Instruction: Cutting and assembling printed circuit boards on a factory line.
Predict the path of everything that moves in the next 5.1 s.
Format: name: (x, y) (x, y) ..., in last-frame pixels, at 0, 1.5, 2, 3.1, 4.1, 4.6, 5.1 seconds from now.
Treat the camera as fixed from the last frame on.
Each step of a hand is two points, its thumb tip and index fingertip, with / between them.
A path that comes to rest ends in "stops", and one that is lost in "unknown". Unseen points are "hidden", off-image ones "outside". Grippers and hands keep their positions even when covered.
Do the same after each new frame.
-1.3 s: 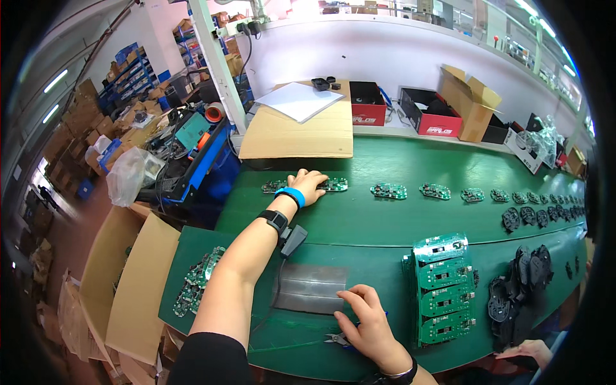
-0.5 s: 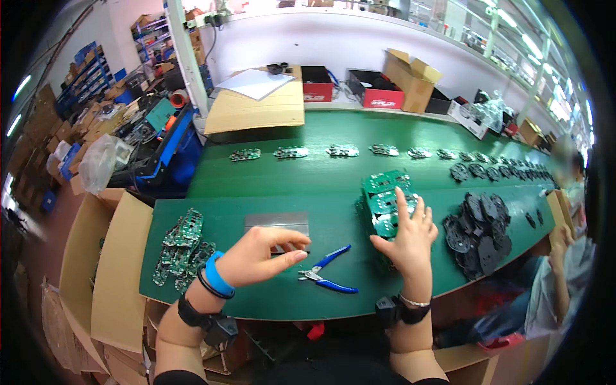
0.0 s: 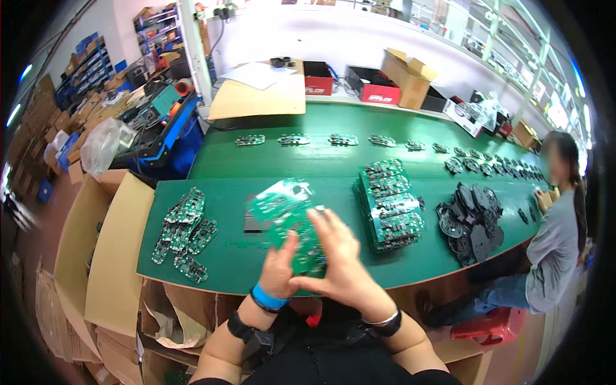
blue-handled cutters: hidden (312, 260) (311, 260) (316, 266) (302, 273) (302, 274) (308, 266)
green four-board circuit panel: (291, 226) (283, 283) (283, 283) (263, 283) (275, 275) (275, 275) (260, 285)
left hand: (290, 231)/(301, 212) (265, 276)/(278, 258) (266, 275)/(279, 257) (228, 269)/(265, 255) (252, 267)/(267, 251) (252, 268)/(264, 250) (227, 269)/(261, 253)
right hand: (303, 270)/(324, 206) (323, 274)/(317, 242) (322, 273)/(317, 244) (323, 277)/(322, 252) (316, 286)/(309, 256) (316, 286)/(309, 259) (318, 279)/(315, 256)

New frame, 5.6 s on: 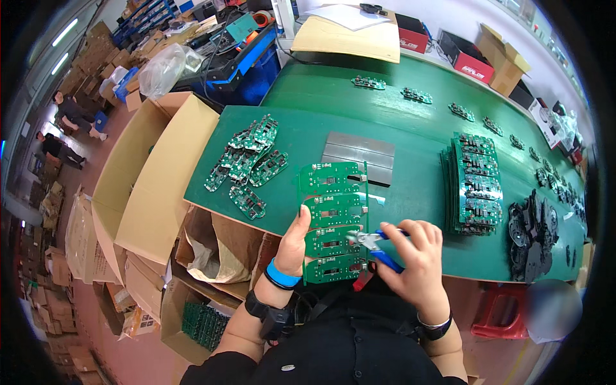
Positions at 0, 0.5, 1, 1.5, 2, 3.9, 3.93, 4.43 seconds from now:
blue-handled cutters: (373, 244) (364, 249) (361, 247) (388, 229) (390, 226) (383, 228) (381, 228) (396, 228)
green four-board circuit panel: (334, 222) (336, 217) (335, 216) (321, 231) (327, 224) (313, 233) stops
left hand: (298, 204)/(340, 201) (311, 202)/(332, 187) (305, 198)/(334, 188) (287, 205)/(330, 199) (287, 200)/(335, 194) (280, 209)/(323, 202) stops
right hand: (384, 261)/(387, 227) (377, 266)/(378, 230) (376, 265)/(378, 232) (394, 245)/(401, 219) (395, 244)/(405, 214) (391, 244)/(396, 219) (389, 244)/(394, 219) (400, 243)/(409, 212)

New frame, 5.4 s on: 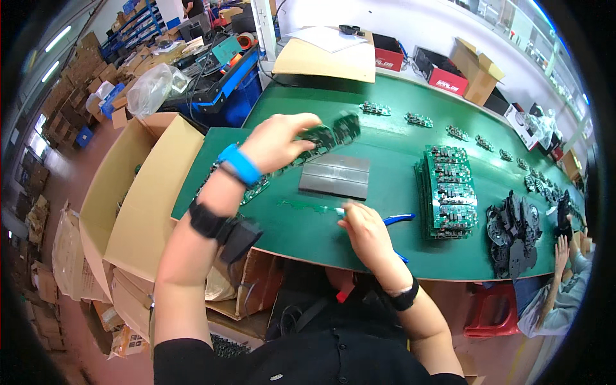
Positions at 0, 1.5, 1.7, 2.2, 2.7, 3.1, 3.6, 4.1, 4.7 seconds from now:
green four-board circuit panel: (310, 144) (343, 156) (344, 158) (343, 158) (340, 151) (336, 166) (333, 172) (336, 152) (337, 154)
left hand: (312, 147)/(319, 128) (348, 152)/(356, 141) (347, 156)/(354, 147) (347, 156)/(352, 147) (347, 147)/(350, 134) (352, 155)/(342, 155) (350, 150)/(336, 159) (355, 141)/(345, 137) (355, 144)/(345, 138)
right hand: (343, 226)/(349, 220) (405, 308)/(407, 307) (389, 298)/(391, 295) (358, 278)/(358, 274) (362, 220)/(365, 210) (376, 196)/(379, 197) (375, 205)/(381, 195) (380, 211)/(380, 199) unknown

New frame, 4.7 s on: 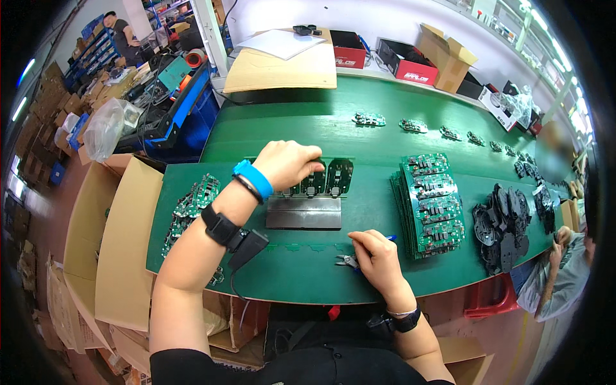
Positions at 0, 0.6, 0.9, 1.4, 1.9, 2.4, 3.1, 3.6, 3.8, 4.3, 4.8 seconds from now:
green four-board circuit panel: (304, 178) (288, 166) (259, 168) (284, 206) (299, 191) (320, 167) hidden hidden hidden hidden hidden
small green circuit board: hidden hidden hidden hidden hidden hidden (346, 178) (352, 181) (350, 187) (339, 198) (345, 163)
small green circuit board: hidden hidden hidden hidden hidden hidden (319, 153) (330, 153) (318, 166) (308, 183) (303, 156)
small green circuit board: hidden hidden hidden hidden hidden hidden (278, 164) (260, 175) (279, 203) (296, 227) (281, 200)
small green circuit board: hidden hidden hidden hidden hidden hidden (260, 171) (236, 187) (272, 217) (307, 244) (315, 196)
thin green circuit panel edge strip: hidden (300, 203) (291, 221) (310, 228) stops
left hand: (322, 164)/(311, 158) (295, 138)/(278, 146) (261, 140)/(254, 151) (308, 164)/(313, 163) (299, 187)/(299, 173) (311, 148)/(303, 142) (291, 138)/(284, 144) (266, 143)/(268, 137) (295, 170)/(303, 157) (326, 197)/(330, 186) (311, 157)/(309, 156)

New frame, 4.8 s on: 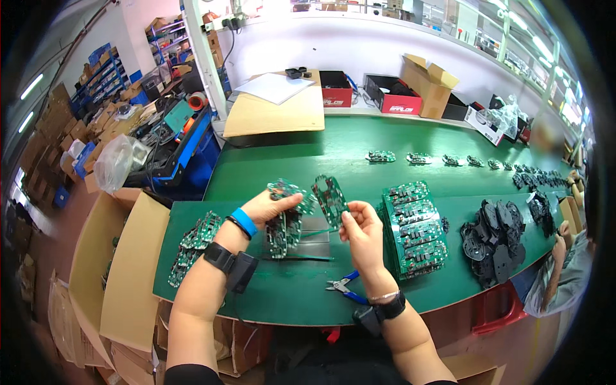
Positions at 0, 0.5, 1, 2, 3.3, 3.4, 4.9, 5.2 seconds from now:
small green circuit board: (330, 200) (319, 310) (319, 313) (321, 313) (322, 311) (323, 309) (252, 227) (205, 226)
small green circuit board: (292, 195) (327, 139) (328, 136) (243, 171) (254, 165) stops
small green circuit board: (277, 236) (344, 163) (336, 167) (302, 160) stops
small green circuit board: (293, 228) (347, 153) (343, 151) (340, 151) (340, 151) (345, 151) (372, 163) (372, 163)
left hand: (300, 196)/(300, 195) (334, 137)/(331, 145) (332, 134)/(312, 147) (227, 159)/(229, 163) (322, 162)/(318, 145) (331, 166)/(327, 145) (239, 234)/(241, 222) (193, 226)/(197, 216)
right hand: (340, 215)/(342, 209) (337, 303)/(333, 297) (336, 308)/(330, 303) (339, 308)/(333, 303) (338, 306)/(332, 301) (338, 306)/(332, 302) (344, 298)/(338, 284) (379, 304)/(376, 299)

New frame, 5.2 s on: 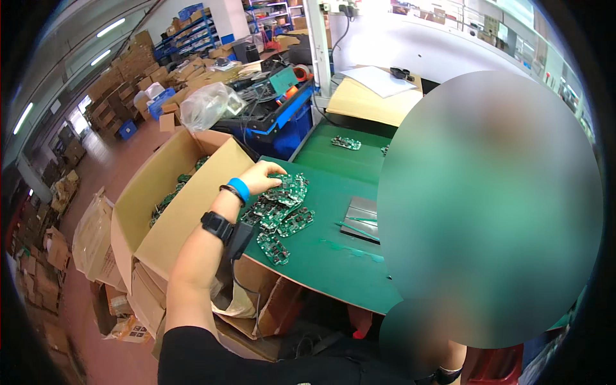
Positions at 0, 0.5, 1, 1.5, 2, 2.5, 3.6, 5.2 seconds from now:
blue-handled cutters: (408, 276) (408, 276) (408, 276) (408, 276) (408, 276) (407, 277) (397, 276) (401, 290)
green four-board circuit panel: hidden hidden (473, 231) (381, 259) (335, 267) (345, 276) (363, 290) (346, 277)
left hand: (278, 183)/(284, 175) (291, 185)/(290, 177) (285, 186)/(283, 168) (358, 247)/(383, 244) (314, 249)/(335, 248) (317, 254)/(348, 251) (350, 280)/(366, 266) (317, 261)/(353, 262)
right hand: (430, 303)/(430, 297) (483, 263)/(499, 245) (452, 256)/(480, 225) (394, 292)/(384, 260) (388, 302)/(417, 263) (402, 290)/(419, 268) (401, 295)/(412, 264) (403, 306)/(415, 277)

